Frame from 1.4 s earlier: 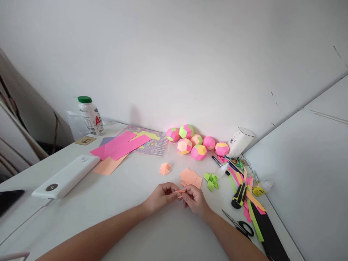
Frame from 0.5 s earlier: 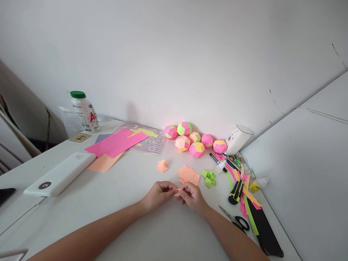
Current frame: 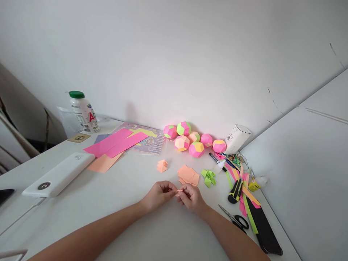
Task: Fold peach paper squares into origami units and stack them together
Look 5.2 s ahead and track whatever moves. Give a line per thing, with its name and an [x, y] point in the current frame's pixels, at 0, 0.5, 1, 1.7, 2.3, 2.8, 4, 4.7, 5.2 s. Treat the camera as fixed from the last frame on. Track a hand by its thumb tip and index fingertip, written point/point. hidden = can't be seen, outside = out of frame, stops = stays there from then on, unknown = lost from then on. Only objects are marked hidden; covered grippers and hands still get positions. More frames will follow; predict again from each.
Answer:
left hand: [180, 190]/[178, 195] [179, 191]/[171, 195] [176, 183]/[175, 197] [175, 181]/[171, 195] [176, 184]/[174, 195] [178, 189]/[180, 191] [178, 186]/[172, 195] [178, 184]/[174, 195] [180, 189]/[180, 197]
right hand: [180, 192]/[181, 195] [179, 193]/[178, 198] [180, 194]/[176, 196] [176, 198]/[175, 192] [180, 195]/[180, 196] [182, 194]/[180, 195] [181, 195]/[176, 195] [180, 198]/[173, 201] [178, 194]/[178, 197]

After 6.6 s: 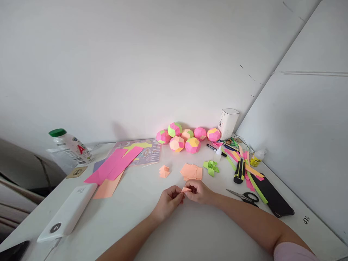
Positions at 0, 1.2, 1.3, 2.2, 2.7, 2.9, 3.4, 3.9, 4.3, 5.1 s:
folded peach origami unit: [186, 190] [184, 187] [178, 183] [182, 188] [181, 187] [182, 187] [184, 189] [184, 190] [182, 192] [182, 188]
left hand: [185, 192]/[183, 198] [182, 189]/[180, 194] [177, 184]/[175, 191] [181, 184]/[185, 186] [182, 188]/[186, 183] [184, 191]/[188, 184] [184, 192]/[184, 179] [184, 195]/[186, 182] [183, 196]/[185, 183] [183, 188]/[180, 192]
right hand: [186, 194]/[187, 194] [189, 194]/[190, 193] [190, 191]/[191, 191] [185, 193]/[185, 193] [185, 189]/[184, 191] [185, 189]/[186, 191] [186, 195]/[186, 193] [189, 195]/[192, 195] [186, 198]/[185, 191] [187, 191]/[187, 186]

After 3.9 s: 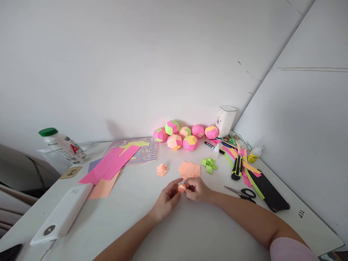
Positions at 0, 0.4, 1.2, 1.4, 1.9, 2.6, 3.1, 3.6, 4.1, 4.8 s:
left hand: [182, 193]/[183, 180] [181, 194]/[183, 181] [180, 186]/[178, 190] [179, 185]/[178, 190] [181, 184]/[180, 192] [183, 190]/[183, 194] [182, 187]/[179, 194] [182, 193]/[178, 199] [180, 190]/[174, 196] [179, 183]/[177, 187]
right hand: [187, 192]/[190, 192] [183, 196]/[183, 189] [185, 189]/[185, 184] [185, 191]/[184, 191] [183, 191]/[180, 193] [183, 189]/[184, 190] [183, 189]/[185, 179] [186, 193]/[188, 191] [187, 189]/[185, 181] [184, 183]/[184, 188]

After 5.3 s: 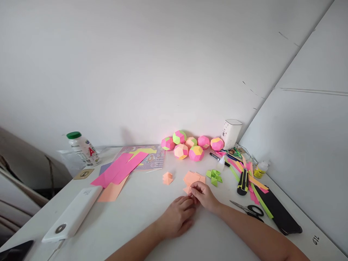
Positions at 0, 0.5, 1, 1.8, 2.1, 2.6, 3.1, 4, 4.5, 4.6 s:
folded peach origami unit: [188, 191] [172, 186] [167, 183] stops
left hand: [194, 222]/[198, 215] [195, 231]/[201, 205] [195, 232]/[202, 205] [194, 232]/[201, 207] [194, 232]/[201, 207] [186, 200]/[188, 186] [185, 200]/[190, 202] stops
right hand: [192, 188]/[191, 190] [177, 183]/[177, 186] [172, 181]/[171, 185] [192, 183]/[189, 176] [193, 183]/[190, 181] [196, 183]/[190, 184] [194, 182]/[192, 183] [194, 182]/[194, 185] [198, 181]/[196, 187] [198, 181]/[196, 186]

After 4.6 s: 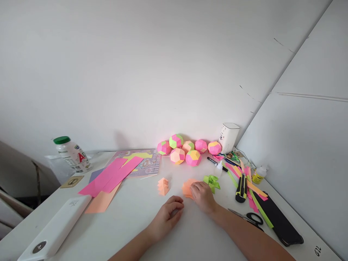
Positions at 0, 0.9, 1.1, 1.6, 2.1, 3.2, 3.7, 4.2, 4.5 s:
peach paper square: [189, 187] [186, 190] [186, 190] [186, 190] [185, 190] [176, 201] [178, 202] stops
left hand: [181, 211]/[186, 213] [180, 215]/[187, 205] [180, 214]/[187, 208] [180, 215]/[187, 209] [179, 215]/[186, 209] [174, 195]/[172, 203] [179, 206]/[181, 207] [178, 206]/[183, 200] [179, 203]/[182, 203]
right hand: [195, 187]/[192, 193] [189, 196]/[188, 197] [188, 198]/[187, 196] [187, 196]/[186, 196] [187, 194]/[186, 195] [186, 206]/[181, 201] [181, 204]/[180, 208] [183, 197]/[184, 201] [183, 197]/[185, 194]

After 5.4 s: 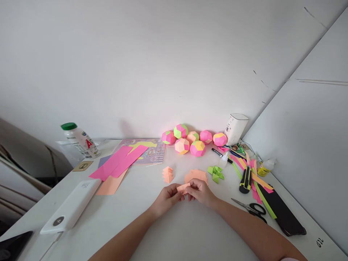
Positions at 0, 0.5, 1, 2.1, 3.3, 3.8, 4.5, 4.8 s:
left hand: [184, 191]/[187, 192] [184, 192]/[186, 192] [184, 192]/[186, 192] [186, 194]/[185, 197] [186, 194]/[185, 198] [186, 193]/[186, 197] [180, 188]/[178, 193] [182, 188]/[183, 193]
right hand: [186, 187]/[190, 191] [186, 188]/[190, 191] [186, 188]/[190, 190] [186, 189]/[189, 192] [188, 196]/[191, 195] [186, 193]/[187, 193] [189, 187]/[192, 189] [186, 191]/[189, 191]

